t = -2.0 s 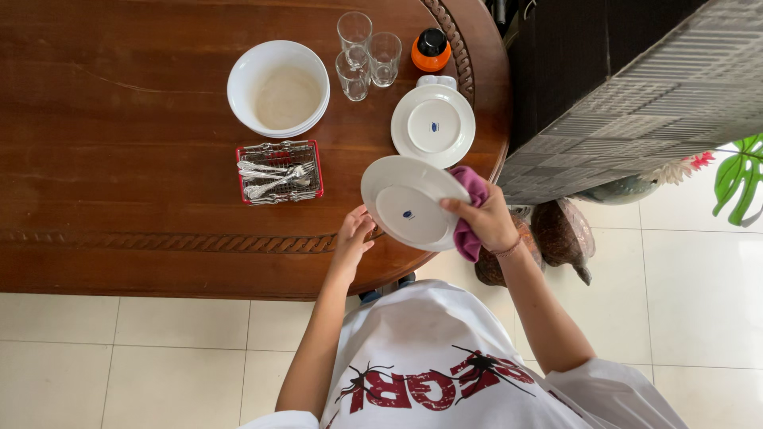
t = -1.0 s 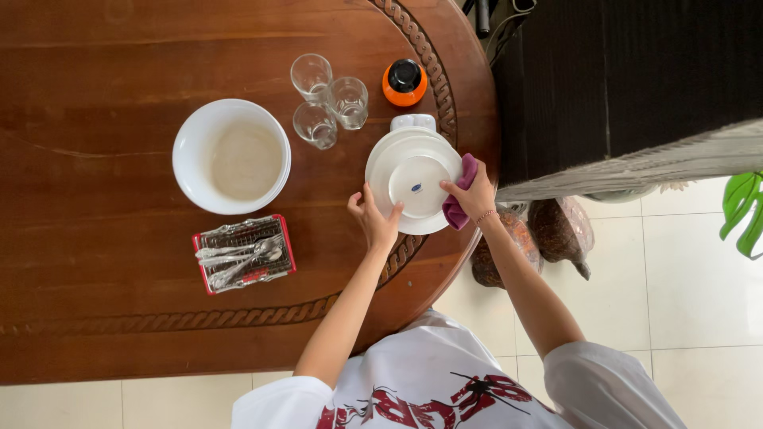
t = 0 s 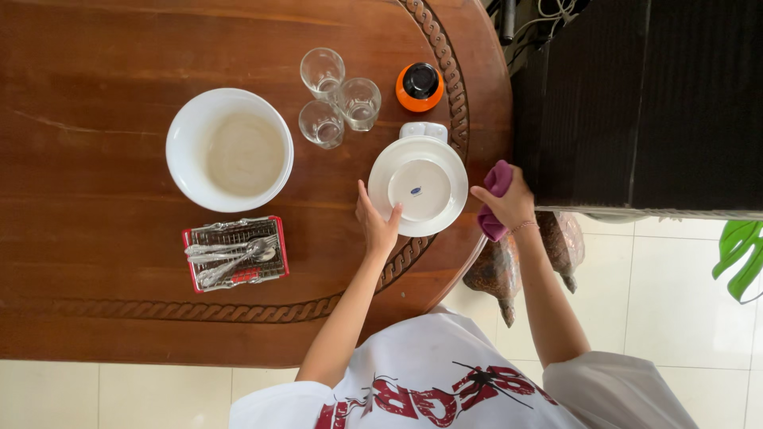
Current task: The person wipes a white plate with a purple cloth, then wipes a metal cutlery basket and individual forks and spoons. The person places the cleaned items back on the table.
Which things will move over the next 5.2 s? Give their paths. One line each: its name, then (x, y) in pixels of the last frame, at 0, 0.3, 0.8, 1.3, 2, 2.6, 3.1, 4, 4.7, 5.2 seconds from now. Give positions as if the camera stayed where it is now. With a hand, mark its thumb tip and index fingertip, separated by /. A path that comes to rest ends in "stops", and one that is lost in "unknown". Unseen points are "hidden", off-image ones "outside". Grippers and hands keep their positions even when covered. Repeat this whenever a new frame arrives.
purple cloth: (495, 199) (494, 213) (434, 248) (361, 310) (339, 286) (344, 284) (350, 272) (381, 313) (388, 312) (340, 299)
wire basket with red trim: (236, 254) (236, 254) (236, 254) (236, 254) (236, 254) (236, 254) (236, 254) (236, 254) (236, 254) (278, 277)
bunch of silver spoons and forks: (232, 256) (232, 256) (232, 256) (232, 256) (232, 256) (232, 256) (232, 256) (303, 221) (288, 219) (234, 245)
left hand: (401, 206)/(359, 181) (402, 225)/(359, 197) (344, 298)/(330, 271) (231, 329)/(218, 311) (231, 312)/(213, 287) (238, 318)/(227, 291) (247, 307)/(236, 282) (292, 231)/(292, 214) (277, 226)/(270, 220) (254, 265)/(228, 262)
right hand: (475, 191)/(505, 169) (476, 204)/(504, 178) (417, 239)/(442, 213) (348, 301)/(367, 276) (329, 303)/(334, 277) (333, 305)/(337, 277) (340, 293)/(344, 265) (382, 308)/(384, 289) (387, 307)/(391, 287) (327, 278)/(346, 252)

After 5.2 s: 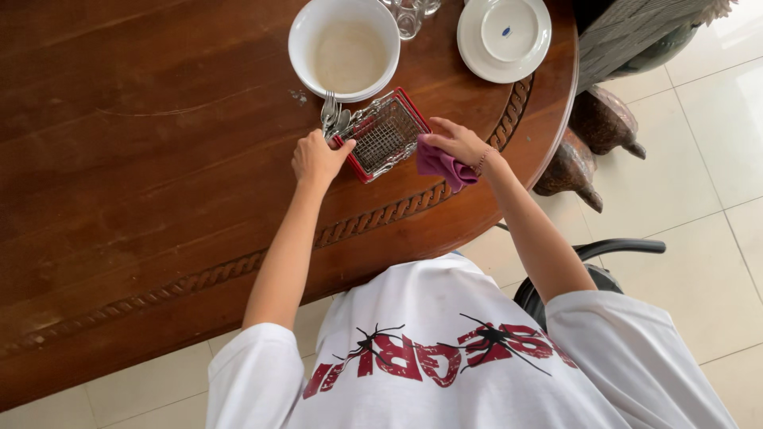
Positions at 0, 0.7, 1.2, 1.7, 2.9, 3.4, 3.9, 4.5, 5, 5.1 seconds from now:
purple cloth: (442, 164) (429, 174) (432, 174) (470, 160) (453, 155) (445, 166) (447, 160) (473, 112) (411, 157) (440, 144)
wire basket with red trim: (381, 135) (376, 144) (366, 135) (440, 101) (428, 56) stops
bunch of silver spoons and forks: (331, 120) (336, 117) (315, 99) (362, 93) (405, 65) (410, 48) (433, 45) (532, 44) stops
silver fork: hidden hidden hidden hidden hidden hidden hidden (392, 82) (395, 180) (391, 177)
left hand: (353, 144)/(329, 149) (338, 142)/(327, 147) (318, 123)/(314, 131) (357, 120)/(359, 137) (382, 89)/(383, 85) (388, 77)/(379, 59) (387, 74)/(377, 57) (386, 85)/(376, 83) (384, 187)/(386, 185) (370, 192)/(373, 188)
right hand: (425, 138)/(435, 119) (419, 152)/(418, 153) (423, 145)/(411, 151) (477, 132)/(466, 134) (464, 135)/(455, 134) (456, 150)/(446, 150) (455, 145)/(446, 147) (480, 106)/(488, 85) (402, 155)/(411, 141) (435, 139)/(437, 127)

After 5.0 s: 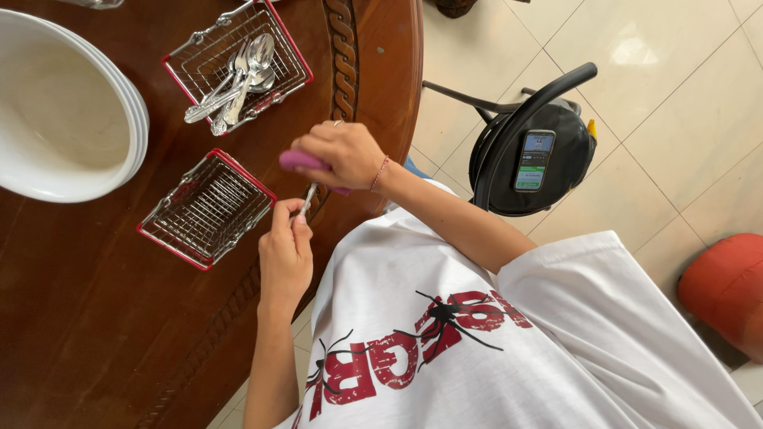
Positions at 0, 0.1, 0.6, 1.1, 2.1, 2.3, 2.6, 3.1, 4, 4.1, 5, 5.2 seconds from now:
purple cloth: (310, 166) (331, 133) (322, 180) (345, 128) (329, 134) (328, 173) (337, 149) (327, 189) (331, 172) (336, 165) (310, 130) (283, 177)
silver fork: (308, 200) (303, 198) (314, 208) (292, 205) (299, 192) (321, 201) (324, 193) (326, 213) (328, 203) (332, 198) (249, 180) (277, 174)
left hand: (300, 217)/(302, 210) (289, 228)/(293, 219) (307, 227)/(312, 216) (285, 230)/(291, 217) (288, 217)/(292, 204) (315, 214)/(319, 200) (319, 212)/(322, 195) (325, 223)/(328, 207) (320, 215)/(326, 196) (325, 212)/(330, 193) (269, 206)/(279, 201) (324, 203)/(309, 186)
right hand: (300, 169)/(298, 150) (322, 131)/(315, 118) (305, 180)/(306, 157) (337, 119)/(336, 92) (329, 118)/(319, 116) (298, 160)/(312, 155) (310, 125)/(329, 129) (306, 177)/(318, 173) (310, 163)/(323, 160) (314, 154)/(330, 153) (330, 101)/(310, 85) (275, 168)/(268, 152)

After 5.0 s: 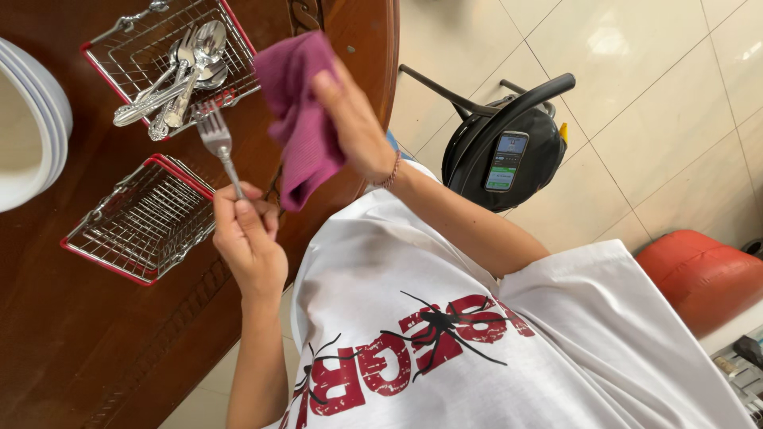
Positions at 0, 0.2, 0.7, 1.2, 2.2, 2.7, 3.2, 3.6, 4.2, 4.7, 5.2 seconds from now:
purple cloth: (300, 117) (267, 166) (297, 197) (300, 211) (284, 176) (321, 178) (300, 159) (292, 198) (300, 244) (303, 209) (260, 251)
silver fork: (229, 167) (260, 163) (272, 179) (243, 190) (285, 202) (298, 204) (225, 202) (300, 190) (222, 237) (197, 261) (296, 243)
left hand: (250, 197)/(261, 192) (310, 197)/(294, 177) (264, 175)/(261, 143) (208, 186)/(217, 152) (287, 200)/(300, 201) (288, 222)/(303, 223) (230, 225)/(255, 238) (279, 238)/(276, 221) (175, 226)/(184, 209) (202, 251)/(234, 246) (303, 247)/(315, 249)
right hand: (325, 88)/(302, 68) (260, 156)/(251, 138) (275, 187)/(269, 169) (277, 205)/(280, 186) (286, 197)/(255, 140) (313, 176)/(296, 148) (315, 150)/(296, 119) (285, 197)/(278, 188) (285, 260)/(269, 240) (291, 219)/(280, 198) (244, 256)/(237, 241)

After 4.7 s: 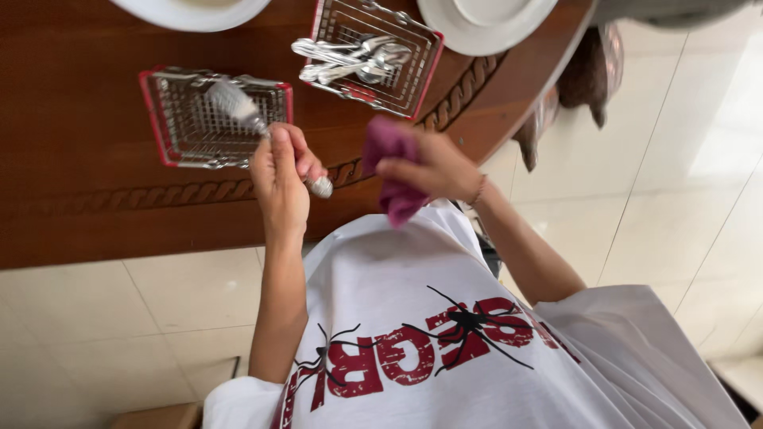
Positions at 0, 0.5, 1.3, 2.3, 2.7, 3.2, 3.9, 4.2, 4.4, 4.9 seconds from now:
purple cloth: (393, 167) (332, 172) (352, 127) outside (393, 73) (416, 98) (430, 87) (453, 88) (428, 131) (422, 159)
silver fork: (269, 135) (343, 187) (349, 162) (385, 110) (387, 134) (388, 159) (434, 89) (460, 75) (422, 117) (390, 130)
left hand: (286, 130)/(310, 149) (350, 195)/(352, 205) (345, 168)/(354, 177) (389, 119)/(407, 137) (403, 130)/(416, 144) (385, 172)/(391, 189) (428, 136)/(437, 150) (396, 135)/(399, 127) (397, 120)/(386, 95) (381, 117)/(380, 103)
right hand: (381, 167)/(377, 142) (314, 165)/(319, 147) (341, 106)/(344, 96) outside (390, 73)/(389, 61) (405, 100)/(407, 77) (453, 73)/(434, 73) (454, 81)/(444, 74) (424, 123)/(416, 114) (412, 161)/(404, 139)

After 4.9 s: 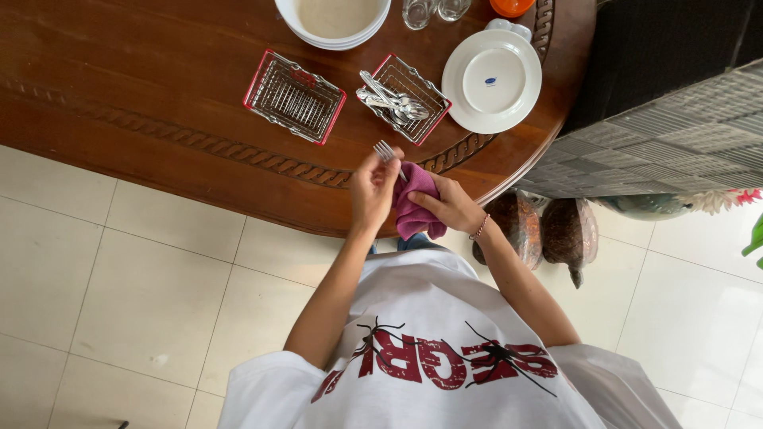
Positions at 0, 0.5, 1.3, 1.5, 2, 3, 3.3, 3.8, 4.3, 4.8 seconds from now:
purple cloth: (417, 201) (419, 203) (439, 132) (461, 139) (424, 158) (421, 197) (414, 203) (414, 200) (442, 192) (453, 194)
silver fork: (401, 174) (386, 157) (406, 188) (393, 184) (411, 185) (403, 171) (394, 172) (392, 166) (419, 153) (437, 155)
left hand: (397, 161)/(398, 155) (389, 158)/(406, 170) (405, 192)/(405, 213) (390, 190)/(392, 212) (409, 188)/(414, 205) (409, 172)/(411, 170) (397, 167)/(398, 164) (397, 170)/(404, 167) (325, 145)/(314, 149) (287, 132)/(296, 150)
right hand: (410, 198)/(407, 186) (419, 198)/(418, 193) (441, 137)/(449, 117) (476, 129)/(463, 127) (422, 157)/(424, 147) (419, 195)/(415, 194) (411, 202)/(407, 199) (412, 201)/(409, 194) (441, 189)/(439, 183) (455, 189)/(451, 184)

